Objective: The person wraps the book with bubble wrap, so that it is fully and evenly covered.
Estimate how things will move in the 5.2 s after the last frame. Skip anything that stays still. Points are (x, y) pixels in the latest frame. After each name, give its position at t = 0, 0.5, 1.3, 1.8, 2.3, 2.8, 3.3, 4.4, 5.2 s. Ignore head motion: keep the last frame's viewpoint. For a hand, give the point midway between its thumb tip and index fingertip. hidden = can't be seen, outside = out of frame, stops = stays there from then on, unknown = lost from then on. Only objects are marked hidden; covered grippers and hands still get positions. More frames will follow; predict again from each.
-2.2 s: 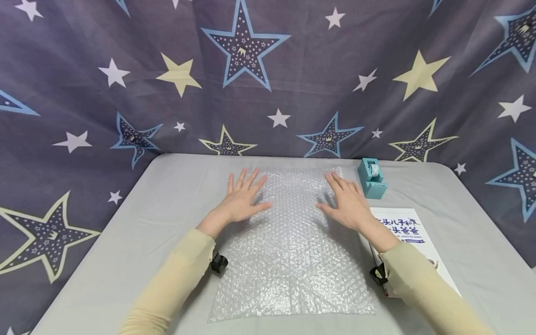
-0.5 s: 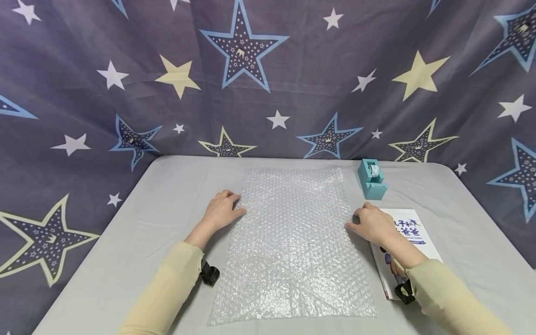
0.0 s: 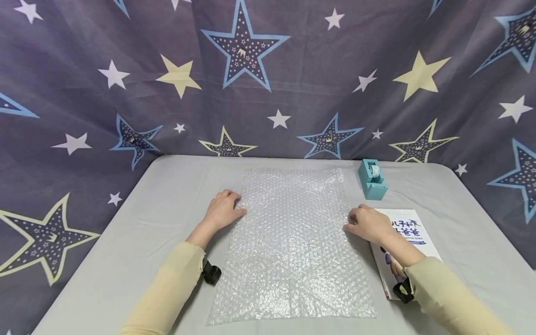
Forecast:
left hand: (237, 203) (237, 204) (232, 204) (230, 208) (228, 213) (228, 217) (225, 222) (218, 236) (216, 240)
right hand: (341, 223) (340, 221) (334, 215) (331, 209) (332, 205) (332, 204) (328, 202) (317, 190) (314, 193)

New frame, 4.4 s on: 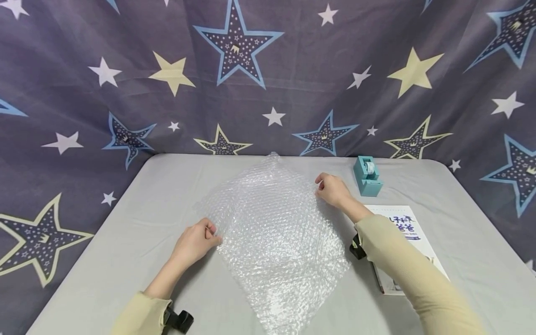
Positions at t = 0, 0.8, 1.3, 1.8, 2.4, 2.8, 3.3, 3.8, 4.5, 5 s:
left hand: (213, 235) (212, 238) (213, 236) (213, 236) (224, 231) (251, 230) (285, 229) (313, 238) (346, 255) (365, 266)
right hand: (312, 187) (310, 190) (310, 191) (311, 192) (326, 193) (345, 199) (365, 209) (381, 217) (398, 222) (407, 226)

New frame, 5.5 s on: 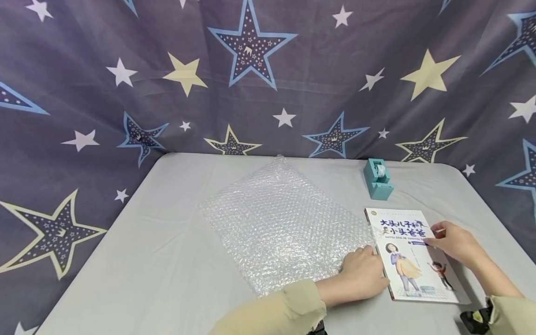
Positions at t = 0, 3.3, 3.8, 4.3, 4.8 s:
white illustrated children's book: (415, 253) (419, 231) (397, 229) (376, 224) (355, 222)
left hand: (376, 275) (376, 238) (355, 234) (335, 227) (316, 227)

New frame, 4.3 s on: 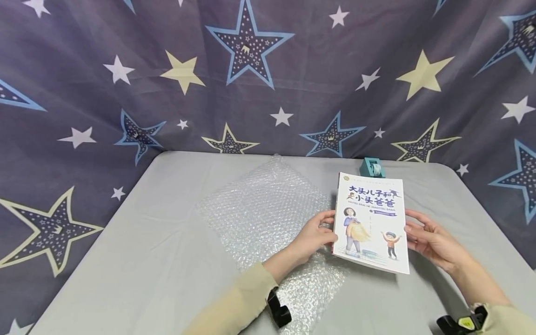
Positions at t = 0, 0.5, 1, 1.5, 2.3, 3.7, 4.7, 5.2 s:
white illustrated children's book: (371, 221) (351, 220) (334, 216) (316, 214) (293, 212) (281, 214) (280, 218) (279, 218)
left hand: (331, 225) (313, 225) (297, 221) (281, 220) (259, 221) (249, 224) stops

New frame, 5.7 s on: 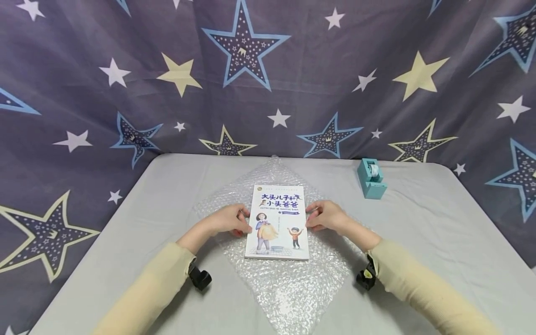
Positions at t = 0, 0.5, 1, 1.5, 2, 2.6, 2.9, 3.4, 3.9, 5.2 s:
left hand: (245, 224) (249, 203) (253, 185) (252, 177) (250, 176) (251, 174) (250, 173) (251, 171) (254, 174) (259, 185)
right hand: (301, 216) (301, 199) (299, 188) (297, 183) (296, 181) (295, 179) (295, 179) (295, 176) (292, 176) (288, 186)

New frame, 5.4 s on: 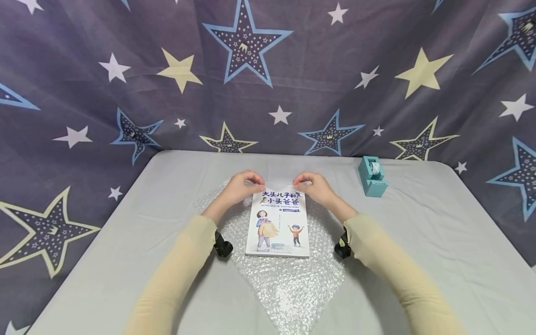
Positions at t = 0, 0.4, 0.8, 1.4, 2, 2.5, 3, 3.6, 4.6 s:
left hand: (259, 186) (259, 192) (258, 198) (258, 201) (261, 202) (263, 201) stops
right hand: (289, 185) (289, 189) (289, 194) (289, 197) (288, 198) (287, 200) (288, 201) (288, 212) (296, 262)

